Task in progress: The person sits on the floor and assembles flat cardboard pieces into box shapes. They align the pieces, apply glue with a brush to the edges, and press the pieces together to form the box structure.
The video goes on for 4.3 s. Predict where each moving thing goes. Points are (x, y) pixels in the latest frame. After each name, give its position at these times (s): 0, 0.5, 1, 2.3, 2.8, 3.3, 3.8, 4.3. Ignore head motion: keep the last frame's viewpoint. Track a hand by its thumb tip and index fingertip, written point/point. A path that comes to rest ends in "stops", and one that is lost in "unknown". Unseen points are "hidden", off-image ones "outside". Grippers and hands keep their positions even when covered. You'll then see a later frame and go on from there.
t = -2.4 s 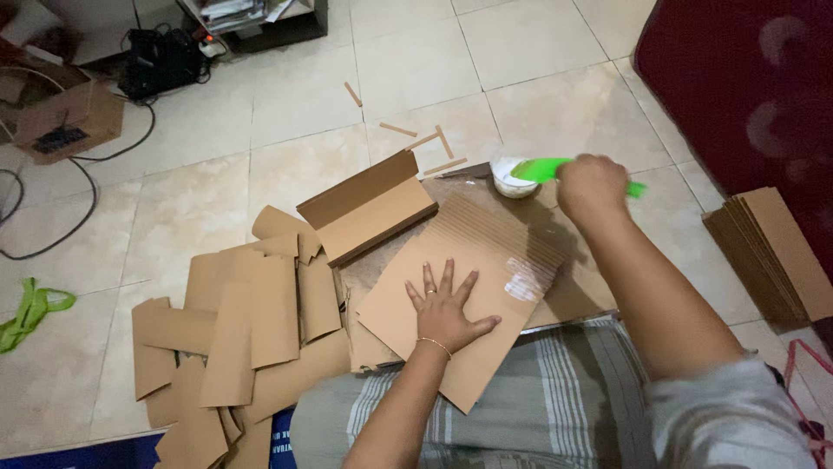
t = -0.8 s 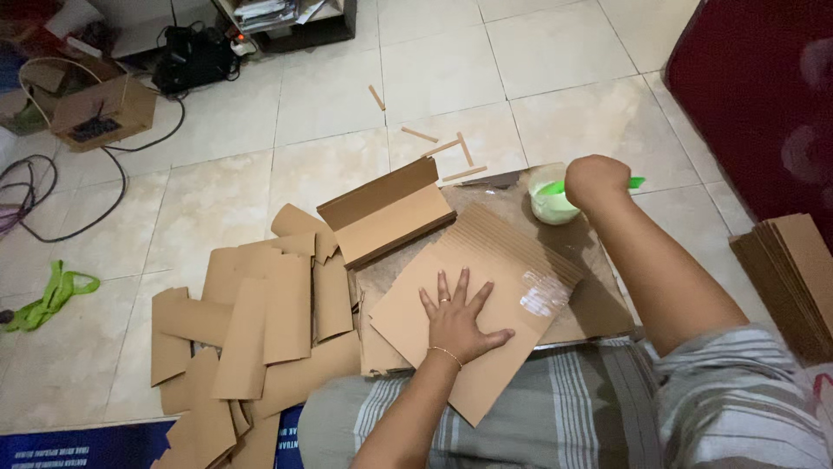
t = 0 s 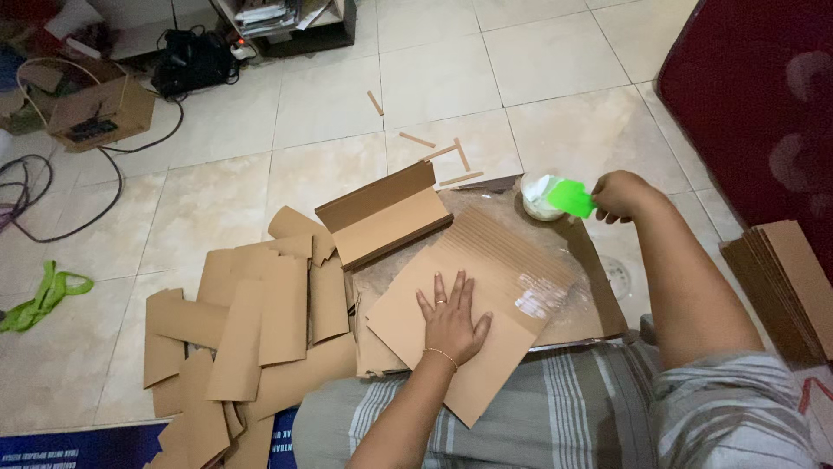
green plastic glue brush: (594, 205) (601, 206) (584, 195) (557, 314) (590, 300) (580, 270) (637, 313) (657, 321)
left hand: (490, 318)/(467, 280) (487, 315)/(466, 279) (487, 315)/(466, 279) (507, 335)/(471, 277) stops
right hand: (594, 199)/(592, 204) (598, 204)/(598, 199) (578, 191)/(577, 190) (528, 324)/(538, 311) (564, 307)/(572, 301) (565, 269)/(568, 270) (613, 308)/(612, 305) (629, 325)/(622, 314)

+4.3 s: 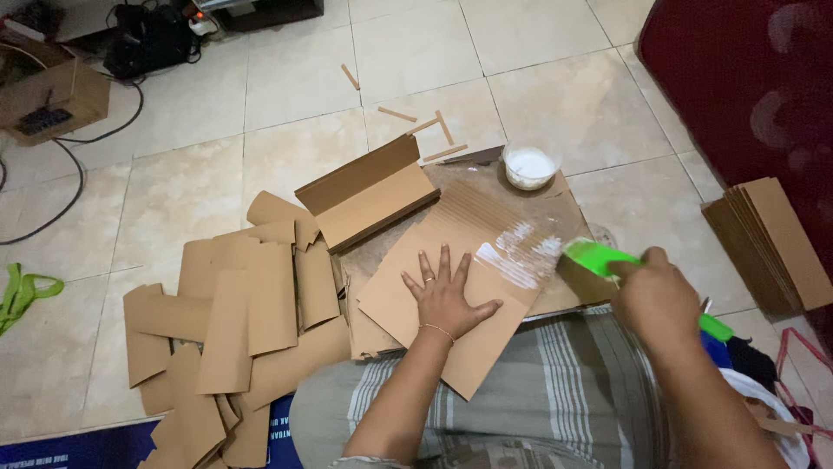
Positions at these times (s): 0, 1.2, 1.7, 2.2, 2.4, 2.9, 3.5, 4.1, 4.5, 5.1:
green plastic glue brush: (644, 284) (635, 266) (570, 275) (563, 286) (622, 307) (600, 307) (592, 260) (563, 277) (545, 279) (566, 237)
right hand: (617, 290)/(610, 280) (608, 259)/(613, 259) (552, 271)/(550, 270) (549, 289)/(552, 284) (592, 309)/(590, 305) (583, 306)/(572, 296) (566, 265)/(567, 261) (539, 271)/(544, 271) (524, 277)/(526, 275) (547, 229)/(554, 232)

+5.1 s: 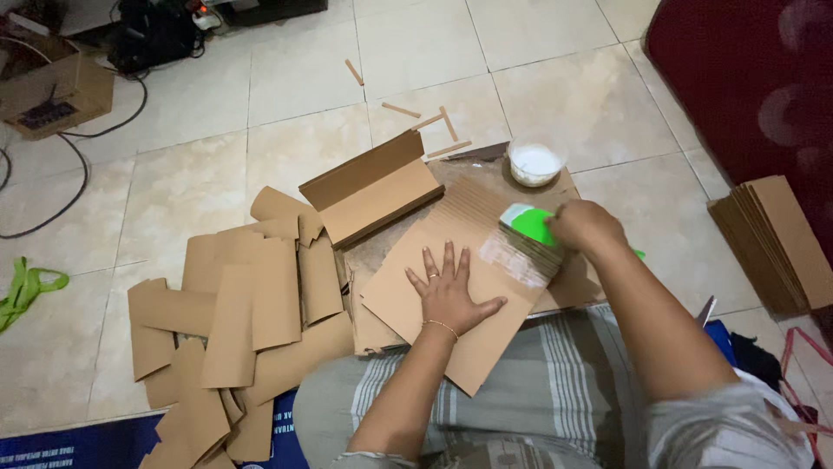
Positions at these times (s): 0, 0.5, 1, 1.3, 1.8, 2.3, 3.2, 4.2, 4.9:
green plastic glue brush: (573, 236) (558, 235) (619, 259) (639, 286) (596, 318) (624, 295) (560, 235) (575, 158) (587, 166)
left hand: (504, 305)/(464, 249) (505, 304)/(465, 249) (506, 304)/(464, 250) (506, 303)/(466, 249) (507, 305)/(466, 249) (506, 303)/(465, 249) (506, 303)/(465, 249) (466, 285)/(455, 258) (466, 285)/(453, 257)
right hand: (554, 227)/(561, 230) (532, 234)/(536, 233) (589, 264)/(589, 249) (604, 286)/(604, 273) (565, 311)/(562, 310) (587, 290)/(592, 286) (537, 230)/(545, 230) (559, 158)/(558, 154) (558, 158)/(571, 167)

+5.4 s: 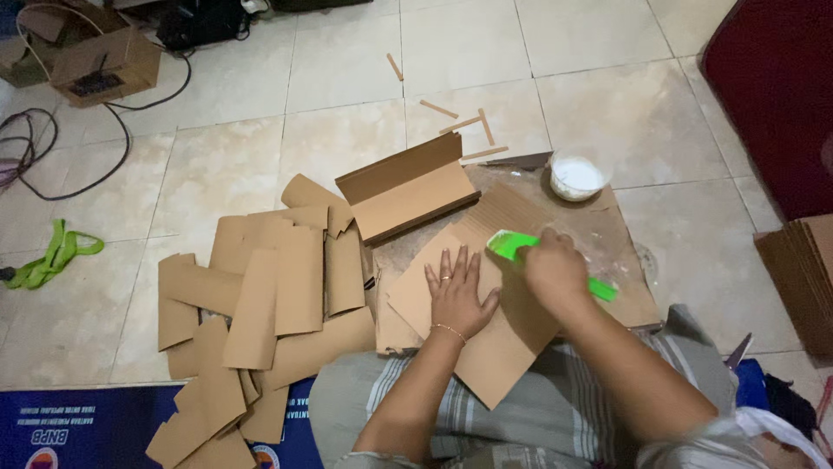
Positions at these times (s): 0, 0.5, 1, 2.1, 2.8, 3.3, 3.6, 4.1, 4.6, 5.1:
green plastic glue brush: (551, 264) (559, 272) (545, 248) (580, 263) (555, 250) (583, 266) (599, 245) (602, 230) (618, 169) (620, 166)
right hand: (529, 262)/(524, 259) (539, 274)/(545, 268) (527, 248)/(533, 242) (542, 264)/(554, 263) (529, 253)/(534, 251) (555, 261)/(559, 264) (570, 237)/(573, 236) (575, 223)/(580, 218) (598, 166)/(598, 163) (604, 163)/(604, 162)

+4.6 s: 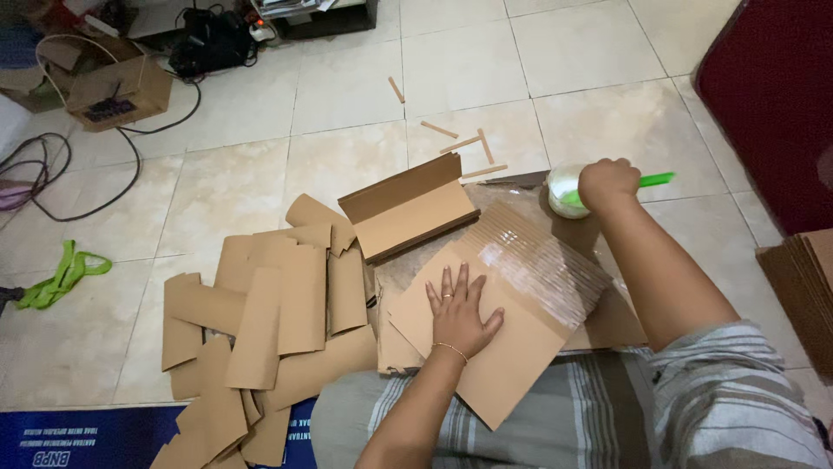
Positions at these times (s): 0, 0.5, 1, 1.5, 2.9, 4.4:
green plastic glue brush: (616, 186) (618, 184) (625, 196) (519, 262) (529, 260) (563, 243)
right hand: (596, 183)/(596, 180) (602, 181)/(602, 179) (599, 187)/(606, 197) (495, 254)/(505, 255) (501, 254)/(515, 255) (543, 240)/(547, 238)

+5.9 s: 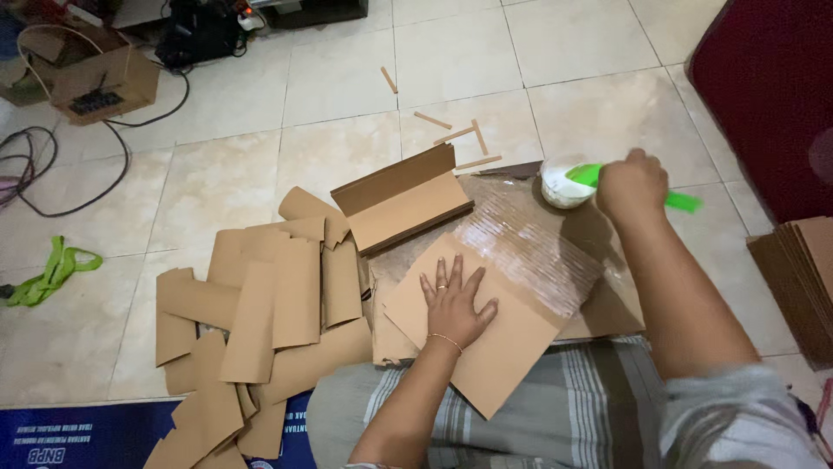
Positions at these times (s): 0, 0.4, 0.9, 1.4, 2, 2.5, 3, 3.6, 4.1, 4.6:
green plastic glue brush: (626, 188) (629, 173) (580, 228) (592, 223) (573, 220) (554, 247) (547, 258) (595, 257) (536, 232) (516, 236)
right hand: (610, 187)/(612, 182) (610, 171)/(614, 163) (558, 231)/(561, 226) (561, 226)/(568, 221) (547, 219)/(550, 215) (534, 242)/(537, 240) (525, 254)/(530, 253) (567, 252)/(572, 251) (518, 231)/(523, 231) (499, 238)/(503, 236)

